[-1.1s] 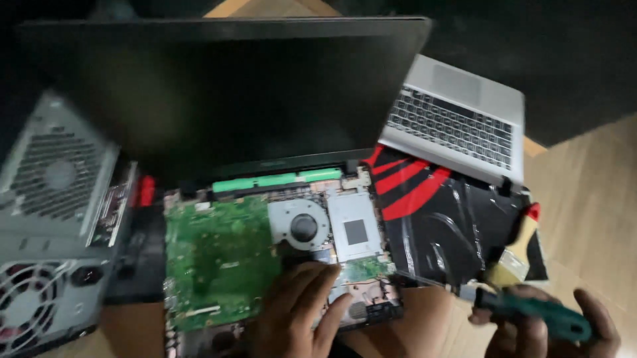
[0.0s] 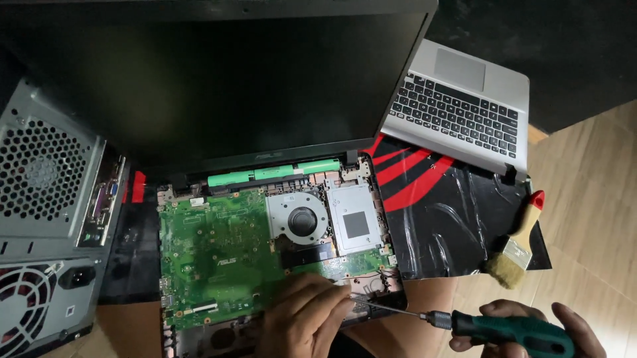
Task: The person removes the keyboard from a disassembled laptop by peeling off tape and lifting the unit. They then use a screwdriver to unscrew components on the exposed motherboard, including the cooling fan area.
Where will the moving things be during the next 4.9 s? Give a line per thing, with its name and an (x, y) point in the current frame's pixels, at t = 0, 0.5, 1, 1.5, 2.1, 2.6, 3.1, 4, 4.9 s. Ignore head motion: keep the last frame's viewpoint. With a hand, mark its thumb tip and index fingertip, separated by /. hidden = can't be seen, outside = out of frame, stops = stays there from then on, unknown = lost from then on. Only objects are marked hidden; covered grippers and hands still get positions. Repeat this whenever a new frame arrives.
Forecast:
green-handled screwdriver: (472, 326) (472, 328) (470, 326) (472, 315) (455, 271) (444, 263) (401, 259) (390, 242) (377, 255)
left hand: (354, 301)/(349, 284) (352, 306)/(351, 286) (352, 307)/(350, 292) (351, 300)/(345, 291) (353, 307)/(341, 249) (350, 310)/(341, 251) (349, 309)/(342, 248) (360, 288)/(347, 242) (383, 268)/(386, 246)
right hand: (510, 328)/(511, 307) (513, 331)/(517, 307) (503, 340)/(556, 295) (495, 327)/(545, 298) (465, 281)/(522, 247) (446, 277)/(499, 244) (395, 284)/(428, 236) (409, 271)/(421, 197) (378, 298)/(378, 225)

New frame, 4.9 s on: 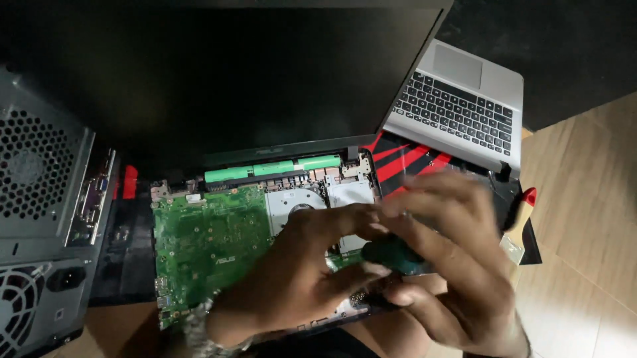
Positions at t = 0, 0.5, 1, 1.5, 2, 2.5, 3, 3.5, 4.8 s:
green-handled screwdriver: (390, 255) (377, 256) (388, 258) (383, 265) (385, 259) (376, 278) (371, 285) (366, 293) (528, 193)
left hand: (397, 267)/(398, 245) (388, 268)/(389, 248) (401, 294)/(396, 256) (396, 285)/(390, 251) (384, 269)/(371, 266) (386, 286)/(389, 269) unknown
right hand: (395, 299)/(391, 224) (386, 287)/(376, 246) (376, 278)/(393, 226) (378, 300)/(387, 247) (386, 293)/(382, 237) (396, 297)/(376, 257) (401, 291)/(364, 243) (405, 314)/(382, 251) (540, 198)/(587, 190)

